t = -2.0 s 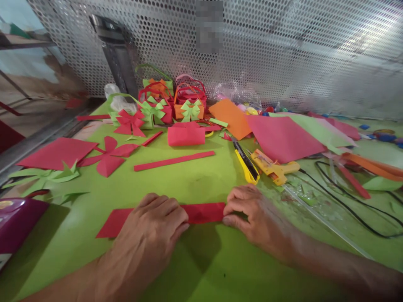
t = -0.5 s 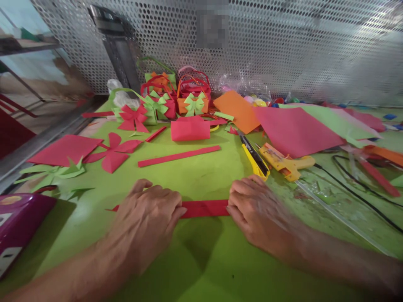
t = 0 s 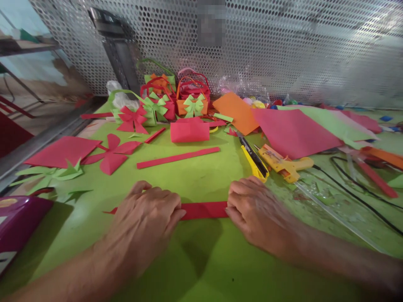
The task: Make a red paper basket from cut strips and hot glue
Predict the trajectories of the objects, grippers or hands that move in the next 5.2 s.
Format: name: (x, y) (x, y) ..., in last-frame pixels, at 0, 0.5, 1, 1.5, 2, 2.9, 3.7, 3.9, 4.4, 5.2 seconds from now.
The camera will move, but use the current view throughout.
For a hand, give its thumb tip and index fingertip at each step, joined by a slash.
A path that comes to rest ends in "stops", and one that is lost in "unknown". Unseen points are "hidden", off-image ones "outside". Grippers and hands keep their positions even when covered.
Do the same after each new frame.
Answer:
left hand: (179, 204)/(172, 219) (169, 207)/(175, 216) (174, 212)/(195, 213) (177, 213)/(201, 211) (177, 213)/(203, 212) (180, 214)/(185, 216) (184, 216)/(178, 230) (183, 213)/(177, 229) (183, 209)/(178, 223) (176, 208)/(177, 227)
right hand: (230, 204)/(236, 218) (229, 203)/(236, 217) (230, 202)/(238, 218) (231, 203)/(236, 218) (232, 204)/(237, 217) (221, 218)/(222, 212) (223, 218)/(227, 226) (226, 211)/(231, 226) (226, 205)/(233, 219) (226, 203)/(233, 218)

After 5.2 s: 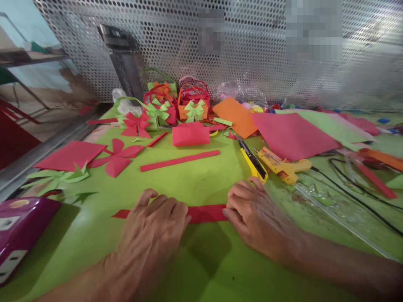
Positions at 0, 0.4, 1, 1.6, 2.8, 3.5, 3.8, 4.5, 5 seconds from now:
left hand: (178, 209)/(179, 228) (179, 208)/(179, 227) (184, 208)/(178, 225) (185, 209)/(178, 223) (185, 219)/(203, 214) (184, 218)/(197, 216) (182, 215)/(198, 214) (191, 219)/(193, 223) (186, 220)/(194, 223)
right hand: (227, 204)/(233, 219) (227, 205)/(233, 219) (227, 207)/(233, 221) (228, 208)/(233, 222) (233, 206)/(228, 211) (232, 228)/(216, 221) (257, 225)/(235, 218) (216, 216)/(225, 220) (224, 215)/(239, 218)

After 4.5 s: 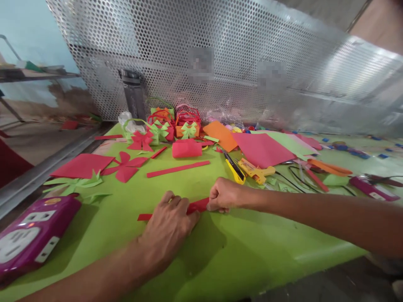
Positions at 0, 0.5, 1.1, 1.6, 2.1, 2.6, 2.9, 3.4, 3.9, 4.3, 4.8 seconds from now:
left hand: (190, 213)/(191, 218) (186, 215)/(192, 219) (191, 210)/(195, 215) (187, 207)/(189, 213) (175, 204)/(168, 218) (171, 205)/(166, 218) (167, 203)/(162, 217) (168, 206)/(159, 218) (167, 206)/(158, 218) (166, 207)/(159, 218) (161, 211)/(189, 203)
right hand: (209, 209)/(217, 211) (216, 209)/(227, 209) (233, 197)/(237, 201) (211, 213)/(206, 207) (208, 207)/(210, 211) (209, 207)/(210, 212) (208, 206)/(211, 212) (204, 205)/(213, 211) (205, 205)/(214, 211) stops

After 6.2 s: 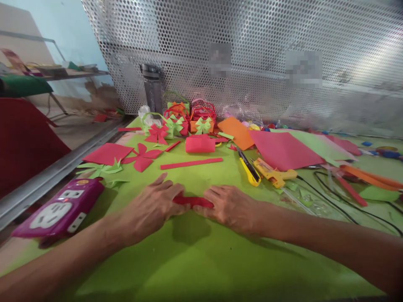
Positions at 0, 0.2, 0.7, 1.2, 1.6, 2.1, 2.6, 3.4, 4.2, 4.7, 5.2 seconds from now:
left hand: (179, 202)/(189, 210) (179, 203)/(189, 210) (183, 202)/(193, 207) (174, 189)/(176, 195) (178, 199)/(170, 209) (170, 201)/(165, 211) (167, 202)/(161, 213) (165, 205)/(184, 193) (156, 209)/(188, 208) (148, 215)/(162, 214) (183, 206)/(184, 209)
right hand: (213, 210)/(199, 210) (229, 210)/(213, 209) (223, 197)/(217, 200) (205, 203)/(205, 203) (205, 203)/(206, 205) (206, 203)/(207, 206) (206, 203)/(208, 207) (204, 203)/(208, 206) (204, 203)/(208, 206) (204, 202)/(209, 207) (200, 201)/(208, 206)

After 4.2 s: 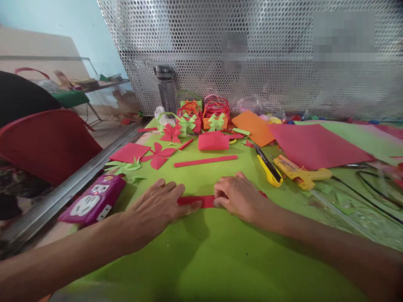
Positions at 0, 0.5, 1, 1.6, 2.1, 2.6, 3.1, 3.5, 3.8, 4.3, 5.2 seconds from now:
left hand: (171, 205)/(201, 206) (162, 211)/(175, 210) (196, 203)/(197, 207) (187, 201)/(189, 210) (188, 198)/(188, 207) (187, 196)/(182, 206) (187, 194)/(181, 205) (186, 195)/(182, 204) (185, 194)/(182, 204) (183, 194)/(181, 204) unknown
right hand: (217, 201)/(221, 205) (217, 200)/(222, 206) (212, 199)/(221, 205) (228, 200)/(229, 210) (228, 197)/(234, 209) (230, 194)/(236, 209) (233, 196)/(235, 210) (234, 196)/(235, 208) (233, 195)/(235, 208) (231, 194)/(234, 206) (229, 194)/(228, 200)

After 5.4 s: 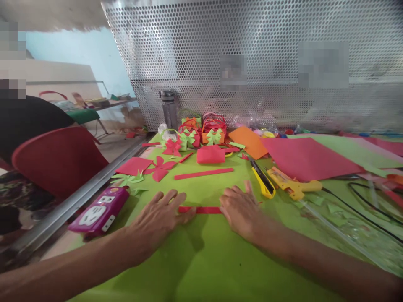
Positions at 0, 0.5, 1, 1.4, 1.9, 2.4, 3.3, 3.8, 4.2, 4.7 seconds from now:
red paper strip with lengthwise folds: (213, 211) (211, 208) (220, 209) (223, 210) (217, 214) (219, 213) (220, 215) (221, 213) (220, 213) (216, 213)
left hand: (169, 217)/(197, 211) (167, 216)/(183, 203) (221, 270)/(220, 208) (222, 285)/(222, 210) (221, 281)/(223, 214) (209, 207)/(210, 220) (214, 206)/(207, 217) (212, 207)/(206, 214) (214, 208)/(207, 215) (213, 211)/(208, 220)
right hand: (226, 204)/(226, 213) (227, 204)/(225, 213) (231, 206)/(233, 215) (243, 209)/(248, 221) (237, 214)/(239, 218) (238, 212)/(238, 222) (248, 215)/(254, 230) (259, 215)/(263, 229) (251, 213)/(256, 222) (244, 216)/(248, 221)

